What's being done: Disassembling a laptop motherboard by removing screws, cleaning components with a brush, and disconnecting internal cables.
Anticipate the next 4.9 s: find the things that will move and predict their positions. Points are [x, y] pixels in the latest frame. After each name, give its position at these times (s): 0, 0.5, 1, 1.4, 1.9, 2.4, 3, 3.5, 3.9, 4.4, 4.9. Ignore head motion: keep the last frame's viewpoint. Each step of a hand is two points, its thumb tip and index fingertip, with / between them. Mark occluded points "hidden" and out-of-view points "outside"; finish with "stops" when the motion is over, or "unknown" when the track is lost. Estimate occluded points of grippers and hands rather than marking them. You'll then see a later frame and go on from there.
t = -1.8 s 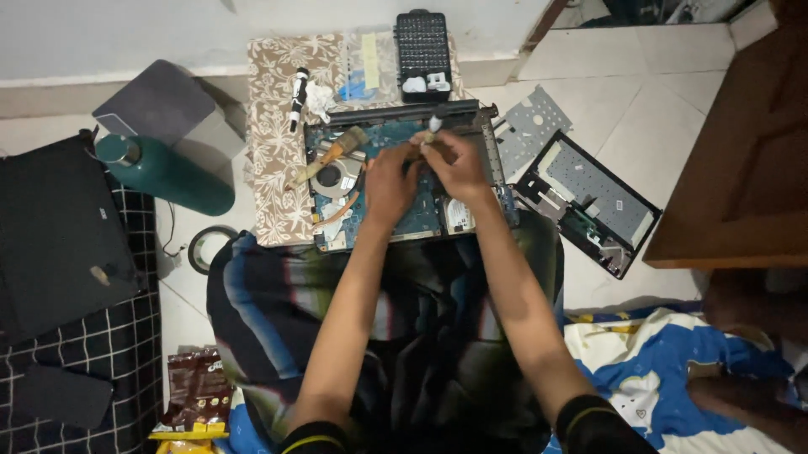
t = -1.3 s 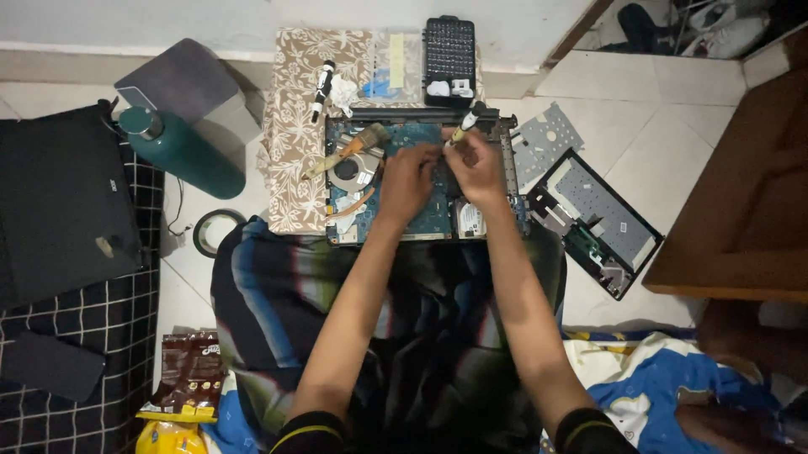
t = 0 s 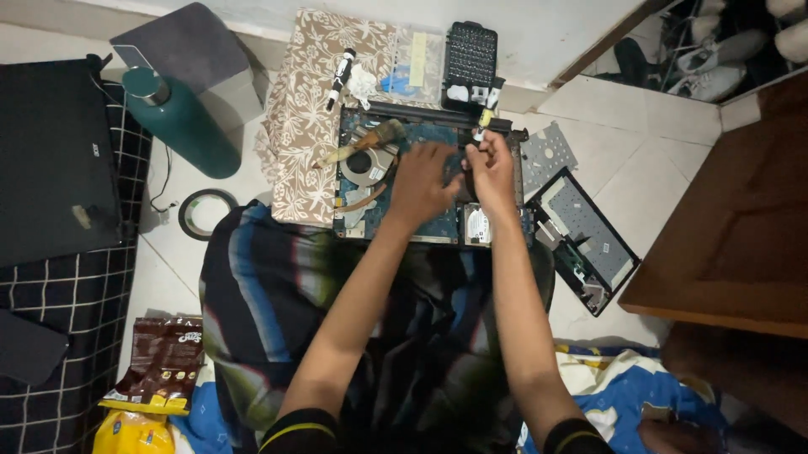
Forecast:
precision screwdriver with yellow band: [486, 117] [455, 128] [474, 119] [488, 115] [486, 118] [506, 106] [496, 98] [471, 104] [465, 102] [473, 101] [466, 102]
left hand: [460, 177]/[457, 151] [467, 186]/[454, 141] [466, 187]/[454, 140] [464, 186]/[459, 137] [466, 189]/[457, 139] [470, 183]/[457, 136] [472, 185]/[461, 138] [468, 156]/[458, 117] [465, 111]/[464, 99] [471, 108]/[476, 94] [469, 108]/[465, 84]
right hand: [472, 147]/[475, 138] [476, 145]/[473, 131] [495, 141]/[487, 125] [507, 139]/[496, 126] [504, 141]/[495, 128] [509, 136]/[505, 117] [483, 119]/[480, 113] [472, 121]/[465, 109] [456, 124]/[465, 112] [462, 113]/[463, 116] [462, 114]/[459, 111]

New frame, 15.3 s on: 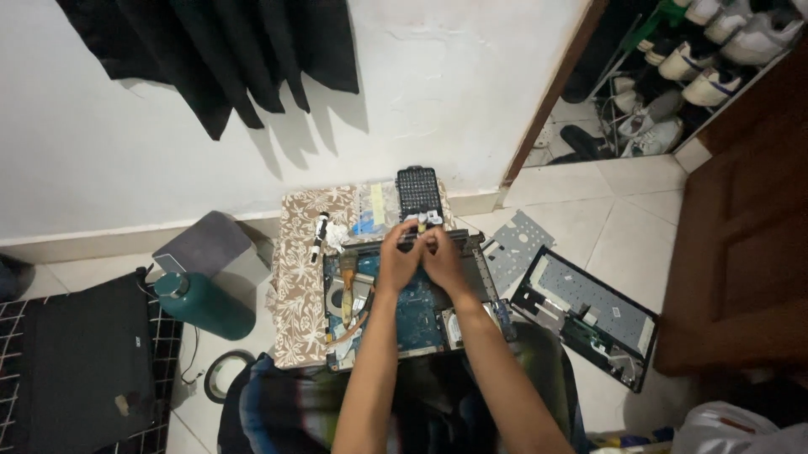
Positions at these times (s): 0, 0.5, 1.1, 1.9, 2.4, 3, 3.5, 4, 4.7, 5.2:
left hand: [425, 238]/[420, 224] [428, 237]/[420, 228] [421, 235]/[414, 232] [416, 231]/[414, 220] [433, 241]/[424, 229] [432, 238]/[425, 233] [429, 239]/[427, 241] stops
right hand: [418, 237]/[422, 238] [418, 240]/[423, 241] [422, 238]/[425, 236] [422, 246]/[412, 239] [420, 242]/[425, 248] [415, 248]/[426, 247] [414, 239]/[419, 248] [524, 275]/[520, 265] [518, 344]/[541, 351] [514, 343]/[540, 345]

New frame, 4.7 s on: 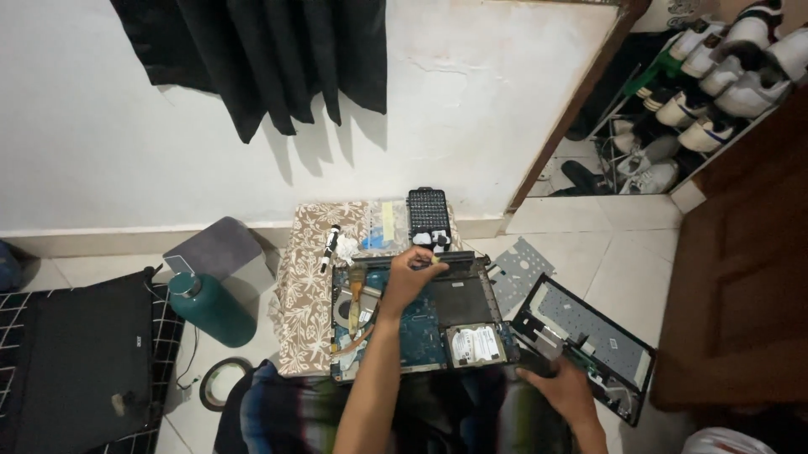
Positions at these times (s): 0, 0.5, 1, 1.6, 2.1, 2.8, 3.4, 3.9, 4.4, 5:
left hand: [446, 263]/[437, 262] [445, 262]/[437, 262] [446, 263]/[439, 263] [446, 262]/[440, 263] [445, 262]/[439, 263] [445, 263]/[440, 263] [441, 267]/[431, 266] [447, 269]/[431, 263] [438, 273]/[431, 272] [438, 280]/[443, 270]
right hand: [517, 370]/[539, 378] [513, 368]/[538, 372] [513, 367]/[544, 375] [515, 369]/[546, 370] [513, 369]/[551, 376] [515, 370]/[545, 383] [540, 311]/[539, 326] [431, 281]/[438, 277] [428, 283]/[433, 281] [428, 280]/[430, 278]

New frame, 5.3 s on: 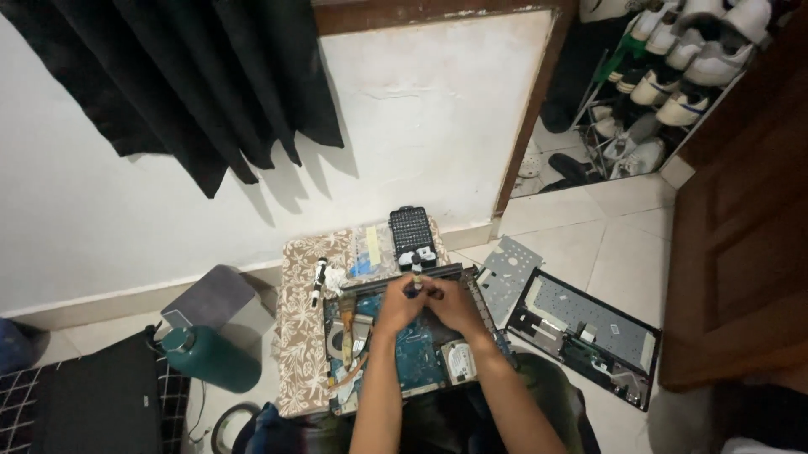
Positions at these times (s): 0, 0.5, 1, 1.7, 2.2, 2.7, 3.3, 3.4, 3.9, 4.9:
left hand: [428, 296]/[430, 285] [425, 293]/[418, 288] [424, 288]/[417, 295] [421, 296]/[416, 300] [424, 295]/[423, 293] [428, 294]/[421, 290] [428, 296]/[424, 287] [431, 297]/[426, 284] [423, 293]/[424, 288] [426, 295]/[423, 279]

